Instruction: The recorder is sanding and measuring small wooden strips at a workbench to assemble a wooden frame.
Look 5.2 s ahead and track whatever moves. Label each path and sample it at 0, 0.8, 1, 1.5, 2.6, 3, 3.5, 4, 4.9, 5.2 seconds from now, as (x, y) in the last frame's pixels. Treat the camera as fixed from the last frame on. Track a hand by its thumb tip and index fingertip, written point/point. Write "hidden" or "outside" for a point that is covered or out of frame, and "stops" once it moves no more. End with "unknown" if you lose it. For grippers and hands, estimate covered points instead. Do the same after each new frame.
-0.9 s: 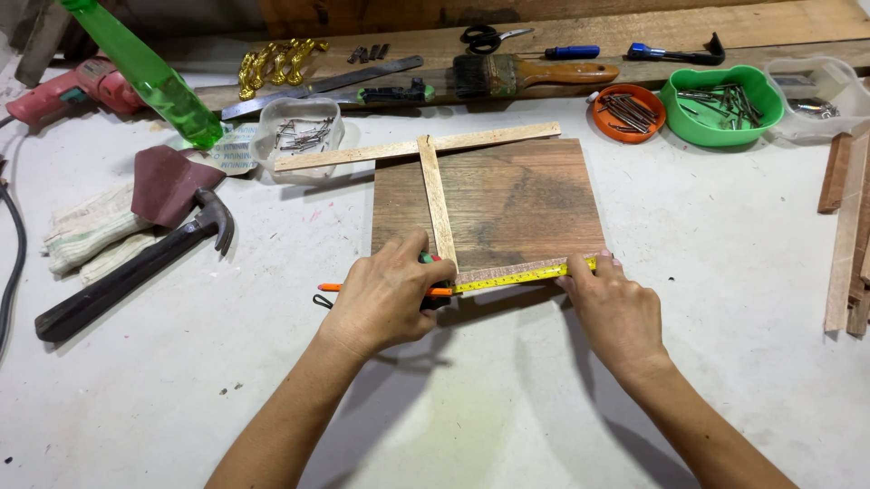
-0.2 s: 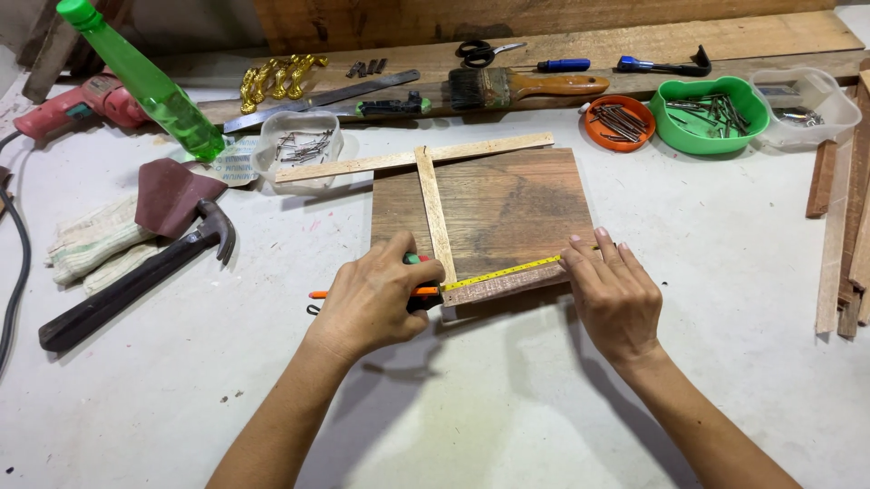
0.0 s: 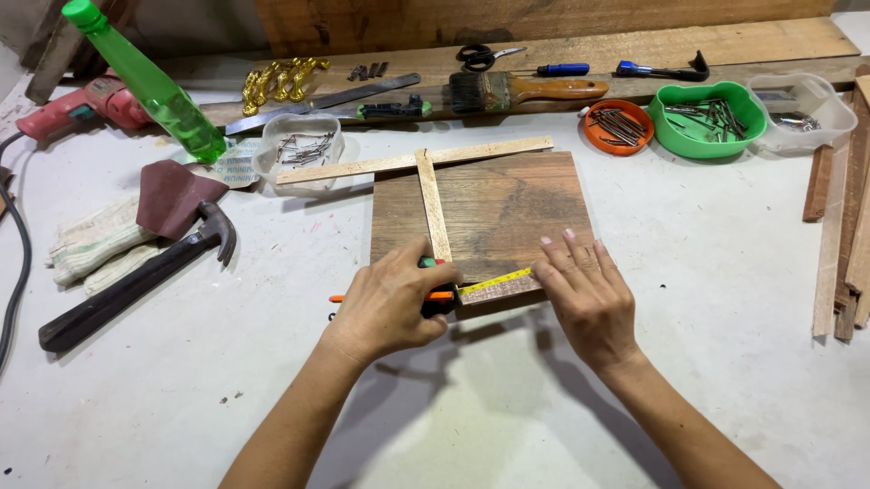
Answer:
black tape measure with yellow blade: (436, 287) (522, 261) (558, 240) (660, 174) (638, 177) (665, 170) (665, 170) hidden hidden hidden
orange pencil: (391, 296) (478, 266) (516, 239) (626, 166) (595, 153) (490, 133) (310, 182) (249, 240) (261, 228) (261, 228)
left hand: (434, 317)/(449, 285) (533, 287)/(533, 241) (578, 266)/(578, 217) (673, 195)/(686, 147) (653, 155)/(639, 128) (508, 126)/(504, 115) (305, 180)/(304, 160) (259, 219)/(258, 208) (271, 129)/(281, 134) (279, 130)/(286, 133)
right hand: (542, 272)/(540, 262) (546, 281)/(545, 246) (583, 256)/(585, 223) (690, 180)/(693, 161) (667, 156)/(671, 136) (522, 146)/(525, 116) (328, 198)/(319, 166) (274, 231)/(261, 208) (319, 115)/(295, 120) (332, 122)/(307, 128)

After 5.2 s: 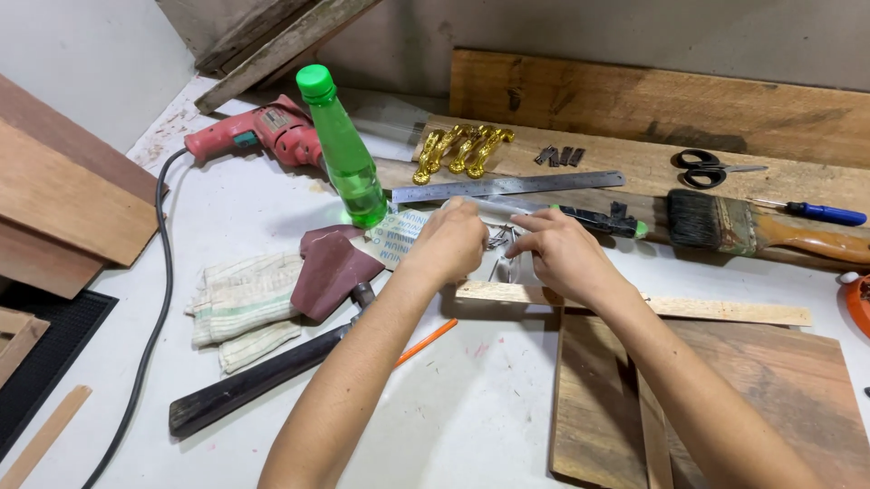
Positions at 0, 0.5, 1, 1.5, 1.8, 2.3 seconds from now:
small metal nail: hidden hidden (500, 263) (417, 375) hidden hidden
left hand: (474, 245)/(479, 248) (475, 255)/(475, 253) (495, 272)/(488, 265) (415, 387)/(409, 380) (319, 363)/(335, 336) (344, 362)/(339, 331)
right hand: (546, 257)/(511, 253) (547, 259)/(512, 249) (504, 271)/(506, 253) (423, 377)/(427, 369) (381, 373)/(385, 372) (383, 380)/(384, 373)

